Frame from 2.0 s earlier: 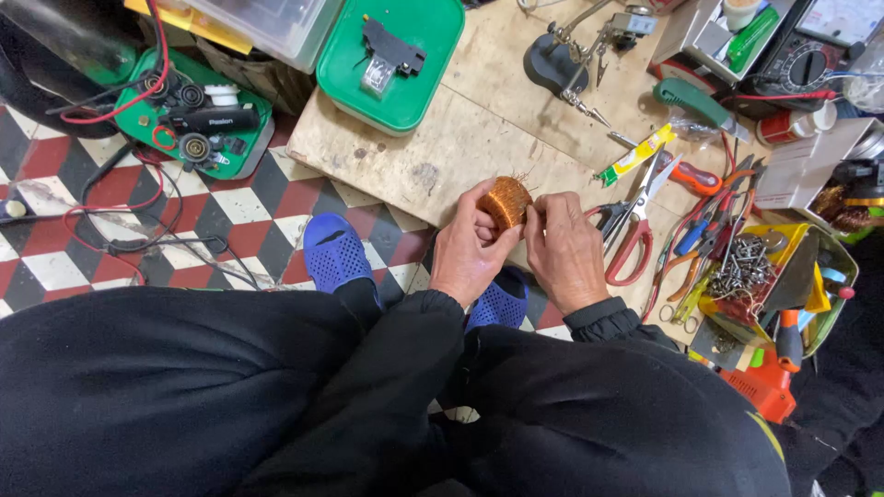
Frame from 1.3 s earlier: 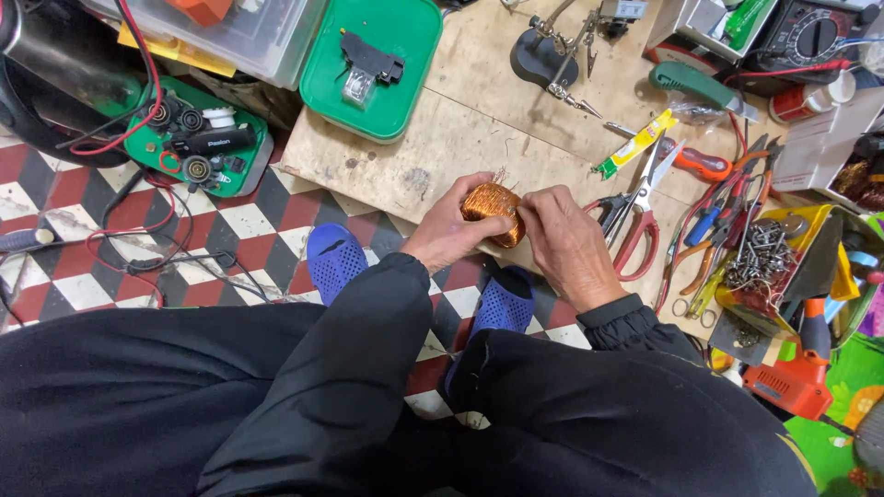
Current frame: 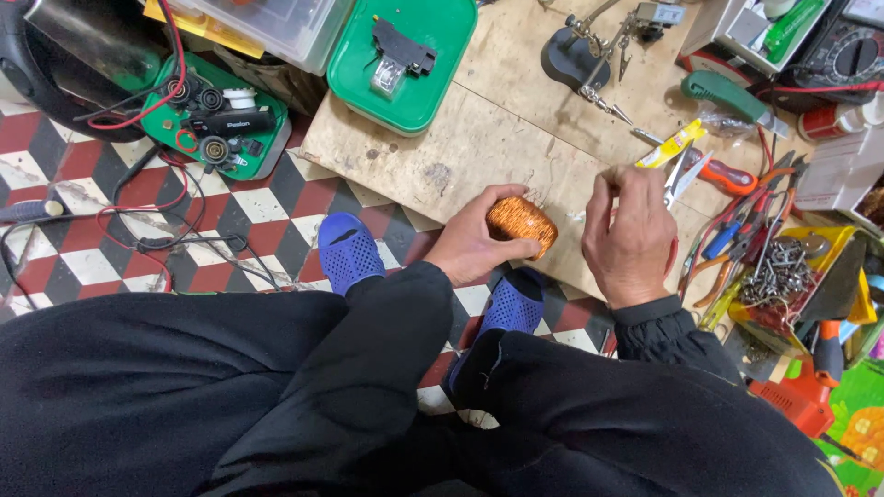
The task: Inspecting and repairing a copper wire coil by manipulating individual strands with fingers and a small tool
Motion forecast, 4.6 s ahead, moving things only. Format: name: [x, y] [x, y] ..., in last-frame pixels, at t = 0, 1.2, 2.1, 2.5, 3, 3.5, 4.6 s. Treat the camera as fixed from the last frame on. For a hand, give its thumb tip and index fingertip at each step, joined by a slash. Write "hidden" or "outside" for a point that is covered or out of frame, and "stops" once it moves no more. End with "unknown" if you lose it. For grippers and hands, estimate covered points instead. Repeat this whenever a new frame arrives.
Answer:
right hand: [541, 222]/[543, 214] [552, 226]/[553, 230] [563, 223]/[557, 220] [555, 220]/[557, 219] [559, 216]/[556, 216] [556, 215]/[555, 217] [549, 220]/[555, 216]

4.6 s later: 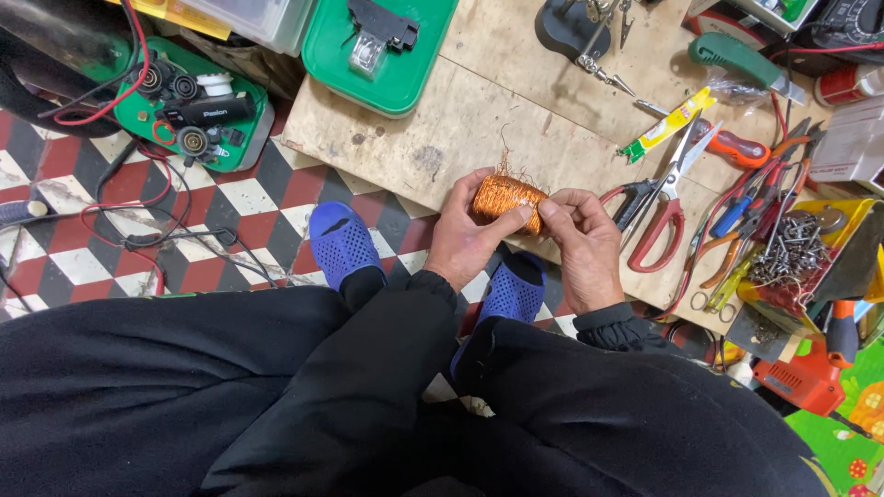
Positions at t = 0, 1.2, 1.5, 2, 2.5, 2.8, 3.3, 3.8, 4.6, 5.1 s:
copper wire toroidal coil: [510, 202] [512, 197] [508, 198] [508, 195] [508, 196] [511, 197] [517, 193] stops
left hand: [539, 217]/[500, 171] [515, 188]/[489, 163] [523, 191]/[485, 163] [534, 198]/[486, 164] [533, 204]/[487, 167] [536, 202]/[489, 165] [510, 178]/[490, 161] [496, 179]/[485, 164] [507, 191]/[495, 166] [521, 186]/[516, 171]
right hand: [546, 204]/[553, 199] [560, 200]/[559, 197] [558, 200]/[557, 198] [551, 193]/[553, 201] [539, 197]/[551, 209] [546, 197]/[554, 209] [571, 184]/[562, 202] [577, 185]/[560, 199] [526, 203]/[557, 167] [524, 216]/[557, 174]

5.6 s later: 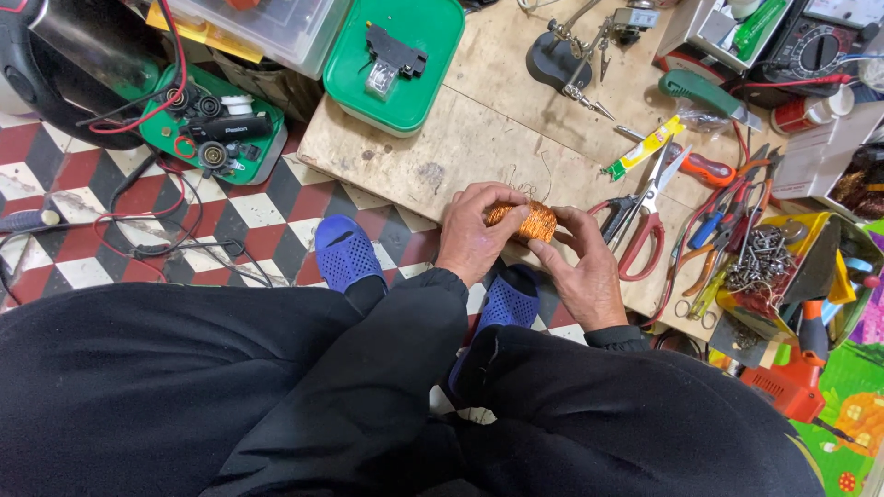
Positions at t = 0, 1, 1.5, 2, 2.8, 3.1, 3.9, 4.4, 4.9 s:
copper wire toroidal coil: [522, 221] [512, 224] [521, 226] [525, 223] [539, 222] [529, 221] [533, 211] [517, 180] [522, 183]
left hand: [528, 213]/[523, 202] [527, 219]/[520, 208] [529, 216]/[526, 206] [539, 228]/[534, 196] [556, 238]/[559, 197] [543, 235]/[511, 171] [552, 236]/[512, 161] [531, 211]/[506, 135] [518, 236]/[505, 141]
right hand: [527, 246]/[556, 210] [522, 204]/[524, 189] [550, 204]/[550, 203] [565, 210]/[561, 214] [573, 233]/[572, 205] [571, 231]/[571, 223] [566, 226]/[567, 218] [544, 216]/[552, 200] [543, 218]/[543, 208]

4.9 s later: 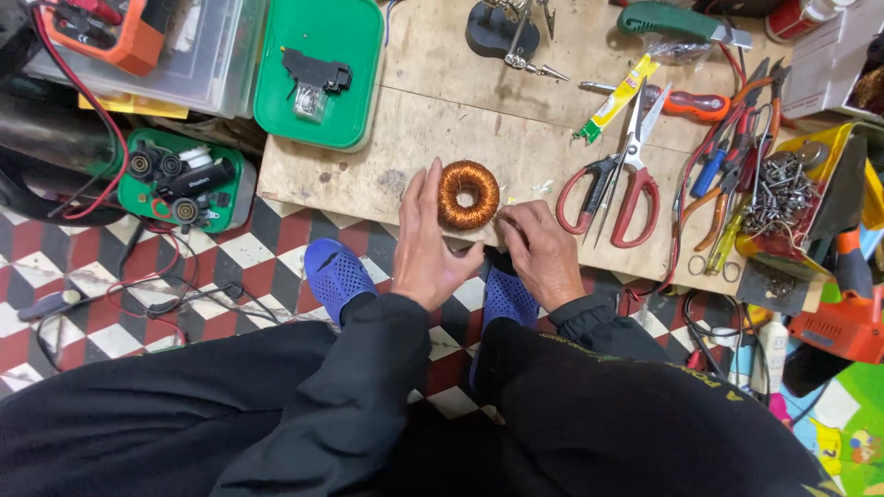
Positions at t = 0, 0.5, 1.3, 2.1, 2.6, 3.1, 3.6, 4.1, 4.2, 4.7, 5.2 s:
left hand: [479, 247]/[435, 159] [475, 232]/[482, 172] [478, 232]/[492, 196] [487, 221]/[490, 213] [495, 219]/[494, 217] [495, 214]/[493, 214] [494, 215]/[489, 216] [494, 217]/[490, 217] [494, 215]/[490, 217] [493, 216]/[489, 219] [510, 164]/[511, 151]
right hand: [500, 223]/[498, 213] [501, 221]/[502, 214] [507, 217]/[505, 222] [505, 232]/[510, 221] [536, 220]/[538, 217] [531, 243]/[529, 230] [515, 240]/[518, 218] [513, 215]/[512, 215] [515, 220]/[515, 216] [499, 245]/[490, 258] [618, 212]/[612, 192]

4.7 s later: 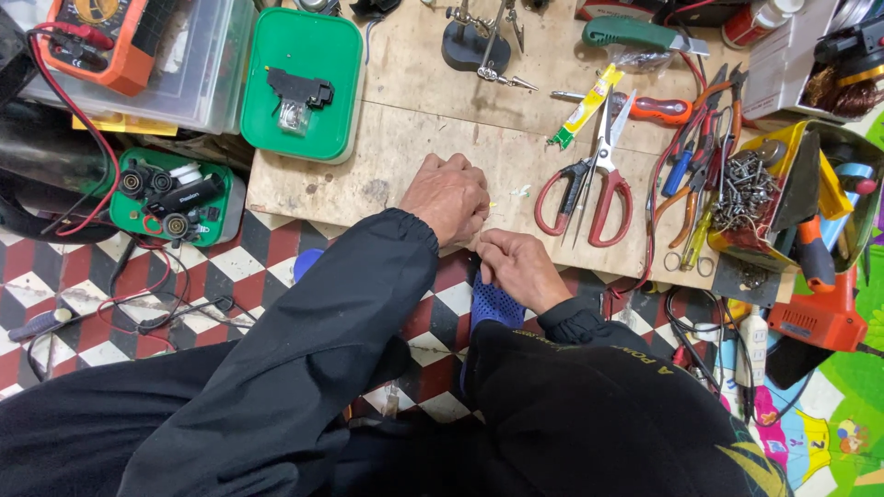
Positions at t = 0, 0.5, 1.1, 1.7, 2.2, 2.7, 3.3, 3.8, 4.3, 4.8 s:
copper wire toroidal coil: hidden [440, 208] [440, 208] [440, 208] [440, 208] [440, 208] [440, 208] [449, 210] [459, 211] hidden
left hand: [474, 216]/[470, 220] [481, 164]/[483, 151] [455, 265]/[456, 256] [458, 246]/[463, 243] [467, 247]/[465, 244] [465, 247]/[468, 243] [468, 245]/[462, 247] [472, 213]/[463, 224] [459, 256]/[470, 211] [488, 216]/[482, 214]
right hand: [480, 245]/[471, 258] [589, 206]/[583, 186] [587, 220]/[576, 221] [483, 235]/[484, 229] [478, 228]/[476, 234] [476, 227]/[475, 239] [477, 228]/[477, 242] [499, 256]/[497, 229] [481, 235]/[490, 225] [501, 241]/[498, 231]

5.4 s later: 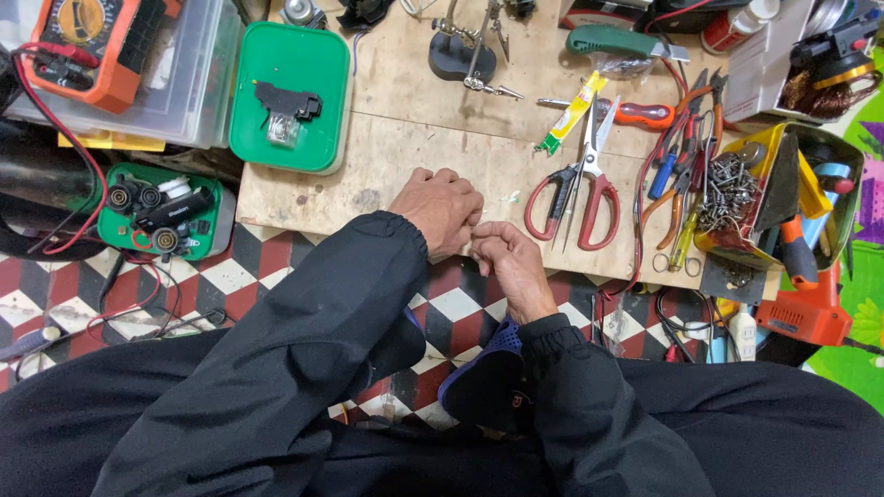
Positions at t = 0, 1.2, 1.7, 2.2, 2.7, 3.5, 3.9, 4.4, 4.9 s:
left hand: [461, 229]/[464, 224] [466, 231]/[465, 227] [462, 232]/[464, 226] [463, 230]/[464, 228] [463, 231]/[464, 228] [463, 233]/[461, 230] [463, 235]/[461, 232] [469, 227]/[470, 221] [384, 246]/[377, 231]
right hand: [479, 247]/[477, 231] [488, 231]/[485, 231] [476, 235]/[478, 235] [475, 242]/[471, 243] [479, 240]/[475, 239] [480, 239]/[471, 245] [481, 236]/[473, 244] [492, 244]/[484, 230] [519, 243]/[511, 231]

